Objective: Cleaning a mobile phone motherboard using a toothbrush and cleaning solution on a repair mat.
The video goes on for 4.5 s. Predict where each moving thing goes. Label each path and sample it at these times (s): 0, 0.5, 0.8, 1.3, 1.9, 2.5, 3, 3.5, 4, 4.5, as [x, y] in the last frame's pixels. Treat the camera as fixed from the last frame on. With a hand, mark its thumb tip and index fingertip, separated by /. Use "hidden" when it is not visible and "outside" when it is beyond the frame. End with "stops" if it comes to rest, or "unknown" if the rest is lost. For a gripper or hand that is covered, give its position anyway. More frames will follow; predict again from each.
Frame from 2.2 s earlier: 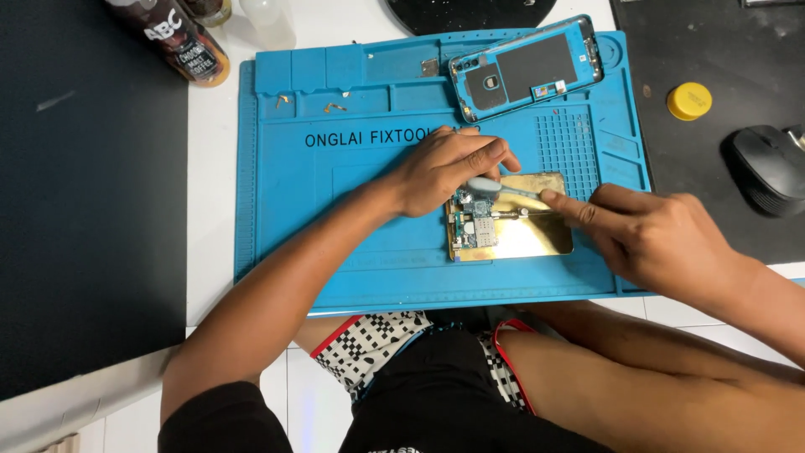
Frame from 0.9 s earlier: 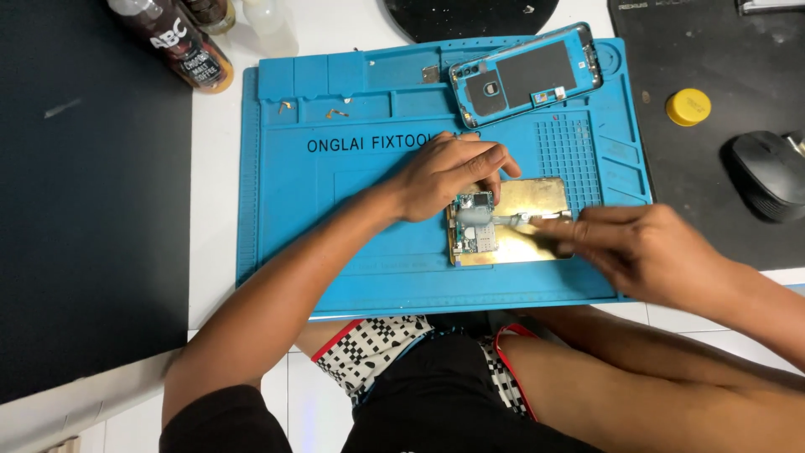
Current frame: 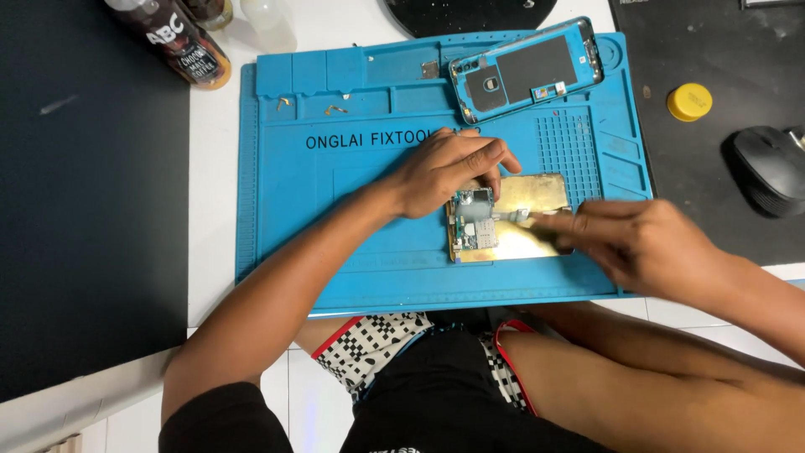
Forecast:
grey toothbrush: [508, 218] [506, 237] [508, 235] [510, 227] [511, 227] [514, 227] [508, 218] [493, 216] [498, 209] [511, 215]
right hand: [581, 240]/[535, 216] [563, 263]/[527, 233] [563, 264]/[525, 233] [574, 255]/[533, 224] [573, 303]/[539, 230] [557, 324]/[540, 227] [549, 320]/[530, 220] [542, 317]/[513, 216] [531, 314]/[520, 210] [554, 322]/[534, 214]

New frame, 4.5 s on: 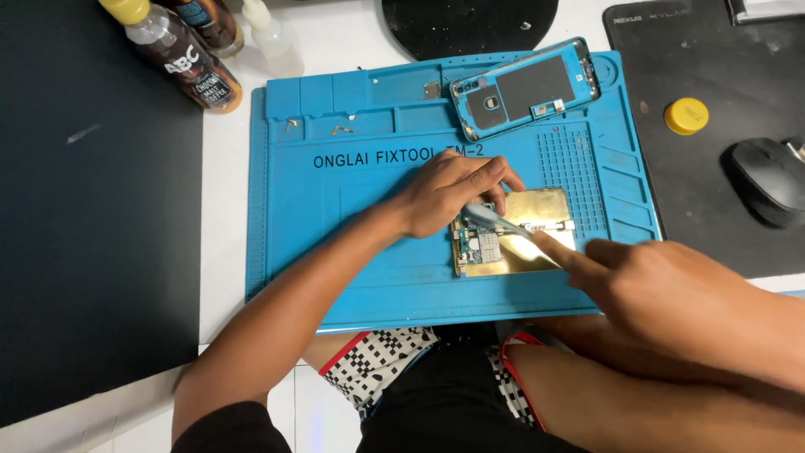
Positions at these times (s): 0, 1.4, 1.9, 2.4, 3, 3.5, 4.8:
grey toothbrush: [513, 228] [546, 240] [526, 237] [525, 218] [536, 234] [524, 234] [527, 238]
right hand: [558, 333]/[536, 227] [634, 319]/[575, 248] [560, 343]/[552, 246] [584, 293]/[547, 229] [566, 344]/[566, 245] [573, 336]/[551, 241] [609, 281]/[559, 244]

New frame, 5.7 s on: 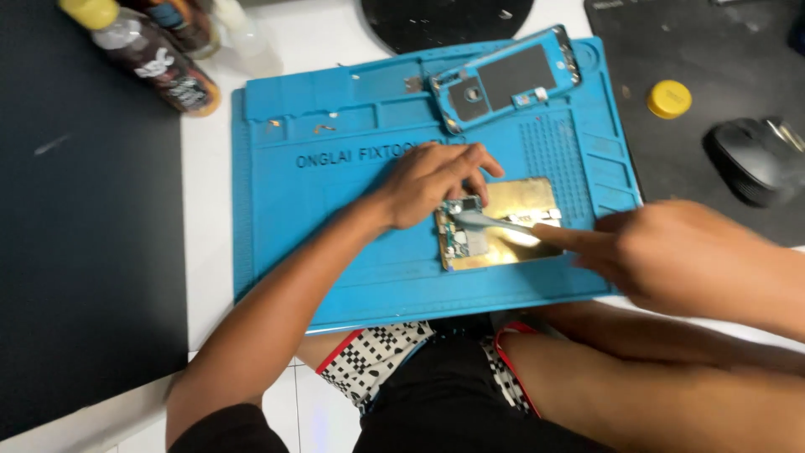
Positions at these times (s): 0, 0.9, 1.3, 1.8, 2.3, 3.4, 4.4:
grey toothbrush: [508, 225] [493, 209] [491, 205] [489, 217] [509, 204] [499, 280] [501, 256]
right hand: [585, 268]/[535, 227] [560, 284]/[519, 213] [585, 254]/[515, 213] [553, 263]/[515, 223] [579, 232]/[540, 209] [569, 296]/[524, 275] [550, 323]/[526, 260]

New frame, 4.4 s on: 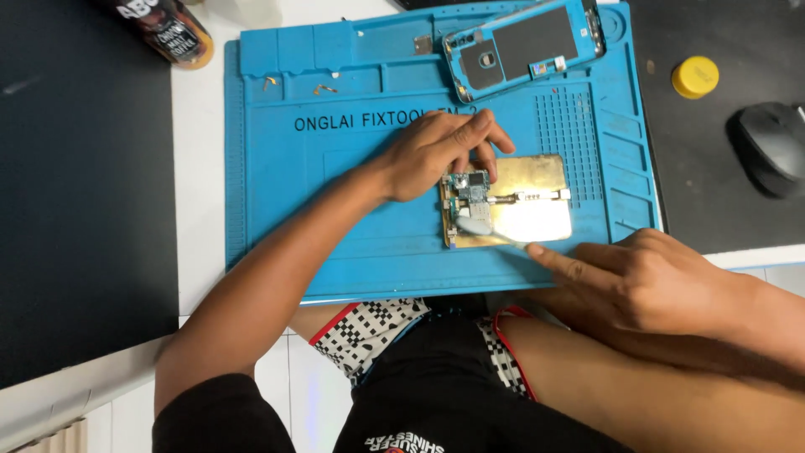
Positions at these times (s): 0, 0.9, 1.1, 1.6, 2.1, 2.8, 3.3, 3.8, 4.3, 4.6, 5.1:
grey toothbrush: [508, 239] [517, 230] [514, 238] [509, 238] [517, 214] [513, 236] [511, 225] [514, 208] [521, 208] [508, 197] [518, 220]
left hand: [487, 120]/[512, 158] [488, 123]/[511, 161] [490, 122]/[511, 160] [490, 122]/[511, 162] [492, 123]/[515, 161] [491, 129]/[513, 163] [494, 126]/[516, 160] [494, 135]/[513, 167] [492, 134]/[513, 166] [489, 127]/[510, 167] [488, 129]/[512, 165]
right hand: [555, 310]/[536, 244] [580, 279]/[546, 239] [579, 287]/[540, 247] [569, 284]/[532, 243] [577, 262]/[541, 221] [576, 285]/[539, 240] [573, 264]/[536, 225] [575, 250]/[542, 210] [598, 241]/[554, 202] [602, 217]/[541, 195] [574, 244]/[541, 209]

